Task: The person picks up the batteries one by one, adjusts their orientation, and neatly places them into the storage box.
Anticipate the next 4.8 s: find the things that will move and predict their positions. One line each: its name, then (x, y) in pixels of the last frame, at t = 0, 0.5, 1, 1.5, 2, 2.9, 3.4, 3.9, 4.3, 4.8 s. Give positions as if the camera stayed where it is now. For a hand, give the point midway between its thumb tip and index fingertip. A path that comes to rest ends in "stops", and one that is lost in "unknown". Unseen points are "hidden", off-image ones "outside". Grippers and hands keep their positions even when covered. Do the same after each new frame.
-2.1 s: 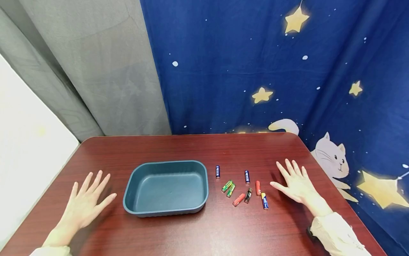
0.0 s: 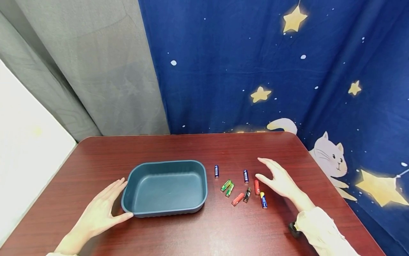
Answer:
dark blue battery: (217, 171) (217, 171) (217, 171) (217, 171) (217, 171) (217, 171) (217, 170) (208, 163) (187, 167) (156, 177)
right hand: (254, 169) (239, 169) (226, 169) (218, 169) (215, 172) (214, 173) (214, 172) (205, 166) (184, 169) (153, 179)

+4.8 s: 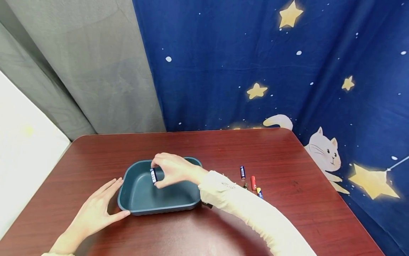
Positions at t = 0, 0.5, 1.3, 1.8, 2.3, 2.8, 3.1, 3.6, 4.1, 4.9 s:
dark blue battery: (153, 176) (147, 183) (140, 179) (138, 180) (139, 182) (137, 187) stops
right hand: (150, 177) (144, 185) (135, 181) (134, 183) (135, 184) (134, 190) (133, 190) (133, 190) (133, 188) (136, 169)

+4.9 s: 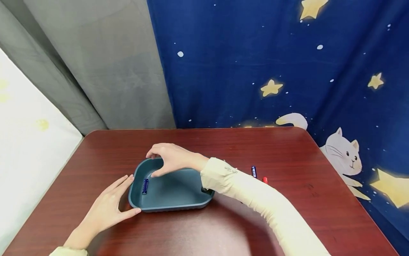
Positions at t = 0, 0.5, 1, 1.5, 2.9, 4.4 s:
green battery: (234, 182) (234, 182) (234, 182) (234, 182) (235, 181) (223, 162)
right hand: (146, 168) (180, 158) (224, 160) (235, 168) (233, 185) (219, 166)

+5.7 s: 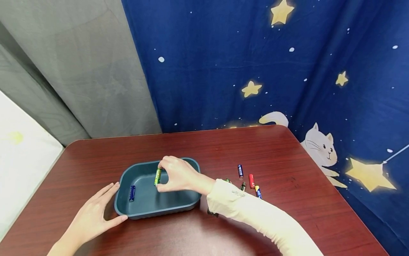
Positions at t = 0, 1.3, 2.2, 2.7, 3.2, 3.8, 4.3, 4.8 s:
green battery: (158, 176) (134, 191) stops
right hand: (155, 179) (130, 195) (133, 196) (133, 197) (134, 190) (148, 182) (169, 175) (193, 169)

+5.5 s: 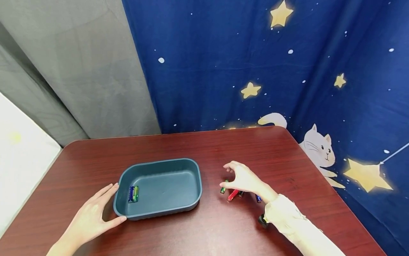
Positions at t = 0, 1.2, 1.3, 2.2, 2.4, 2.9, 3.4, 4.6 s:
green battery: (224, 188) (224, 186) (225, 186) (225, 179) (222, 173) (206, 165) (182, 166) (145, 179)
right hand: (218, 177) (223, 189) (223, 189) (223, 182) (220, 176) (203, 168) (180, 168) (142, 182)

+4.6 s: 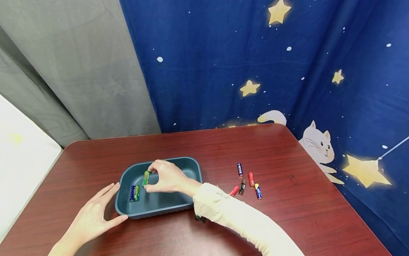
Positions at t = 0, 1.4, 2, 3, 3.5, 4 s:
green battery: (146, 178) (141, 192) stops
right hand: (143, 181) (138, 195) (139, 196) (144, 179) (192, 160) (225, 162)

